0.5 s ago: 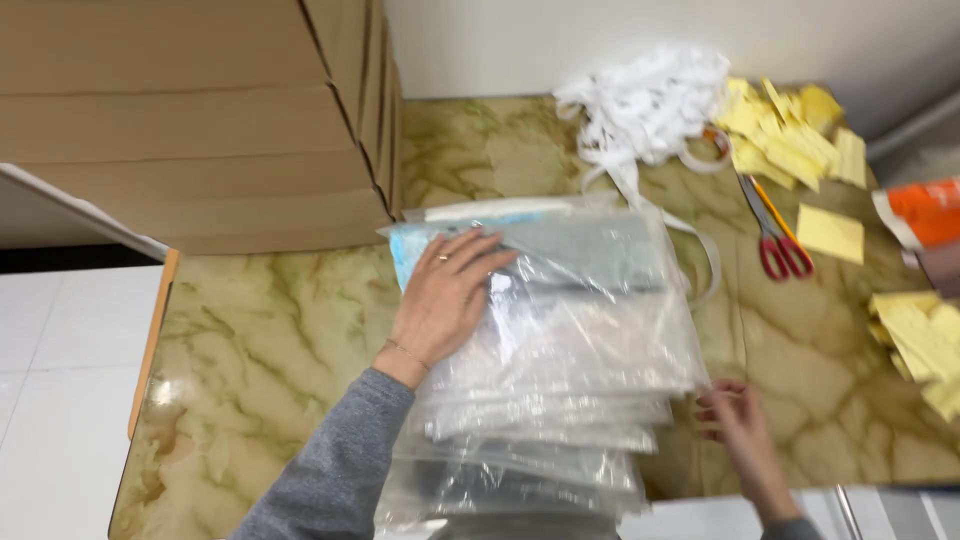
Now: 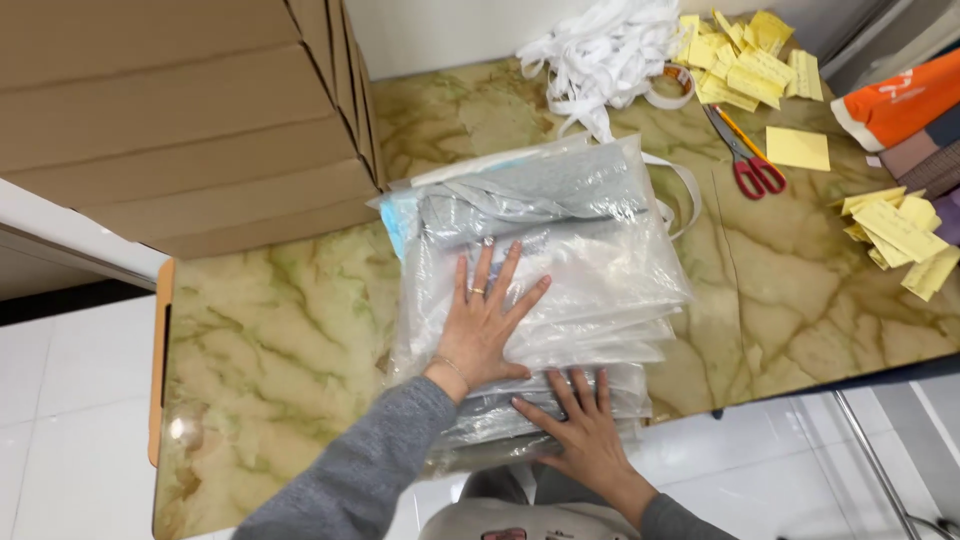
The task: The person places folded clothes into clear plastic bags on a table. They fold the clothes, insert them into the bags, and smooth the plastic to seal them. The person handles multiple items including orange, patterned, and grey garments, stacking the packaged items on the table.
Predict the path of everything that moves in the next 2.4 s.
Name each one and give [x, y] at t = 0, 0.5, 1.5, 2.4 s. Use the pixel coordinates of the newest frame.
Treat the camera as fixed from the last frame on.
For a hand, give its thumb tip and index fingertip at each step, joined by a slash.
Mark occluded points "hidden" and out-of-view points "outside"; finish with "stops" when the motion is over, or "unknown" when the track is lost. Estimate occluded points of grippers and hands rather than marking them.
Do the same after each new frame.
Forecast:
stack of clothes in clear plastic bags: [533, 297] [528, 233] [483, 102] [480, 94]
left hand: [529, 376]/[549, 273] [526, 289]/[545, 195] [480, 212]/[486, 145] [415, 232]/[452, 190]
right hand: [535, 459]/[517, 400] [555, 351]/[520, 304] [498, 210]/[478, 158] [530, 214]/[506, 181]

